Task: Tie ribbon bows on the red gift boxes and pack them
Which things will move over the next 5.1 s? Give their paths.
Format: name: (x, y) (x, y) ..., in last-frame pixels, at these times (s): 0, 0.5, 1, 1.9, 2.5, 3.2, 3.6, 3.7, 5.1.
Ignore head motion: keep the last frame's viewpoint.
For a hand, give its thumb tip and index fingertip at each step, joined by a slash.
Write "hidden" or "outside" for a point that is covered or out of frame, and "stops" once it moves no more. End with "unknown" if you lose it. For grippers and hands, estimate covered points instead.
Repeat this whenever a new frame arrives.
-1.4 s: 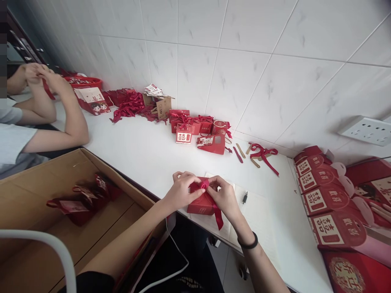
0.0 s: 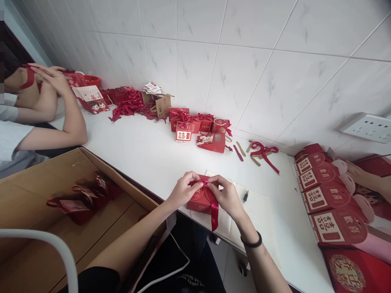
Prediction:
left hand: (203, 183)/(199, 184) (202, 179)/(200, 182) (201, 179)/(199, 182) (193, 179)/(191, 184) (195, 191)/(193, 195) (195, 188)/(192, 192) (198, 183)/(195, 188) (197, 183)/(195, 188) (194, 182)/(192, 189)
right hand: (208, 182)/(206, 184) (214, 184)/(210, 184) (210, 186)/(206, 188) (219, 190)/(215, 193) (189, 181)/(187, 183) (196, 168)/(198, 170) (214, 191)/(216, 194) (216, 186)/(217, 190) (210, 183)/(212, 192)

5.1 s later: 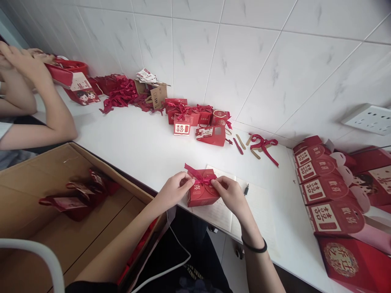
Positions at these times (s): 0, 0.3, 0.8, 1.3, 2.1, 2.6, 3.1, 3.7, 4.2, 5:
left hand: (194, 179)/(192, 185) (194, 178)/(188, 186) (191, 179)/(185, 187) (202, 179)/(203, 180) (202, 181)/(202, 183) (202, 181)/(204, 182) (204, 181)/(208, 178) (204, 180)/(207, 177) (203, 180)/(207, 175) (203, 180)/(207, 173)
right hand: (211, 179)/(213, 188) (214, 177)/(214, 186) (220, 179)/(219, 187) (200, 166)/(199, 169) (210, 155)/(210, 161) (213, 167)/(218, 170) (215, 167)/(215, 174) (210, 179)/(214, 187) (212, 176)/(212, 182) (211, 179)/(216, 192)

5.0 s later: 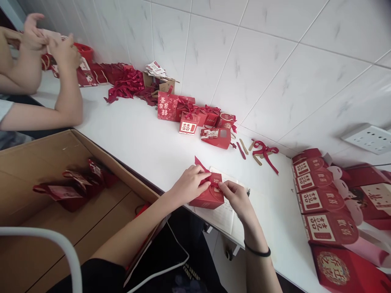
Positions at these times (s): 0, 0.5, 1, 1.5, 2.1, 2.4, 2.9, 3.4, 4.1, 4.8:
red gift box with ribbon bow: (209, 193) (206, 191) (207, 192) (206, 193) (202, 190) (204, 188) (200, 193) (195, 192) (198, 191) (198, 190)
left hand: (209, 181)/(213, 174) (198, 177)/(190, 187) (197, 178)/(190, 187) (204, 186)/(194, 176) (207, 165)/(208, 163) (197, 178)/(191, 174) (193, 179)/(194, 181) (195, 181)/(188, 188) (197, 184)/(190, 187) (189, 183)/(192, 177)
right hand: (219, 181)/(222, 194) (218, 182)/(221, 193) (224, 184)/(228, 195) (215, 168)/(216, 177) (222, 199)/(217, 203) (232, 199)/(235, 188) (206, 205)/(213, 186) (190, 202)/(193, 183) (199, 204)/(198, 201) (200, 203)/(198, 201)

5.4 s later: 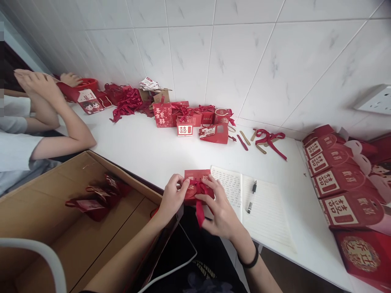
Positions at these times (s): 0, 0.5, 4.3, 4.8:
red gift box with ribbon bow: (197, 186) (198, 188) outside hidden
left hand: (188, 178)/(184, 186) (189, 177)/(184, 186) outside unknown
right hand: (201, 211)/(196, 198) (210, 176)/(217, 189) unknown

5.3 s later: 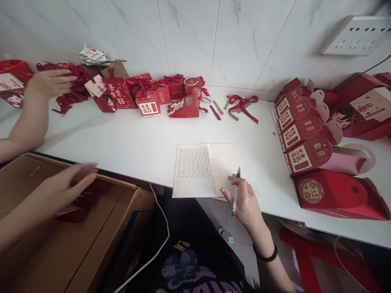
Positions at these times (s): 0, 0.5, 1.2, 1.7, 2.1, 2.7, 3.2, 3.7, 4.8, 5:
clear pen with black cap: (236, 191) (251, 188) (214, 175) (213, 174) (213, 173) (253, 190) (227, 141) (231, 140) (228, 152) (228, 152)
red gift box with white label and ribbon: (148, 103) (148, 103) (148, 103) (148, 103) (148, 103) (148, 103) (148, 103) (144, 103) (166, 169) (166, 170)
right hand: (223, 189)/(229, 187) (242, 180)/(237, 177) (192, 170)/(199, 180) (193, 172)/(199, 180) (194, 171)/(200, 180) (230, 166)/(232, 176) (224, 132)/(227, 130) (241, 140)/(229, 133) (180, 149)/(184, 154) (175, 145)/(182, 153)

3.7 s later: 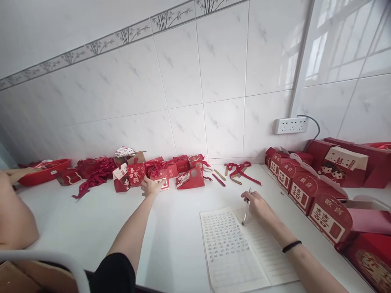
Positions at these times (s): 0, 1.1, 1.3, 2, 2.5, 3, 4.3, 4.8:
clear pen with black cap: (247, 207) (249, 221) stops
red gift box with white label and ribbon: (160, 179) (184, 251) (185, 252) (188, 255) (187, 258) (187, 259) (195, 256) (197, 247)
left hand: (166, 181)/(149, 175) (150, 247)/(156, 230) (160, 236)/(158, 251) (159, 262)/(159, 269) (192, 247)/(190, 243) (188, 237)/(183, 242) (188, 240)/(186, 244) (188, 239)/(188, 241)
right hand: (256, 205)/(241, 198) (198, 222)/(202, 229) (193, 218)/(200, 228) (201, 227)/(204, 234) (201, 238)/(207, 249) (194, 263)/(209, 286) unknown

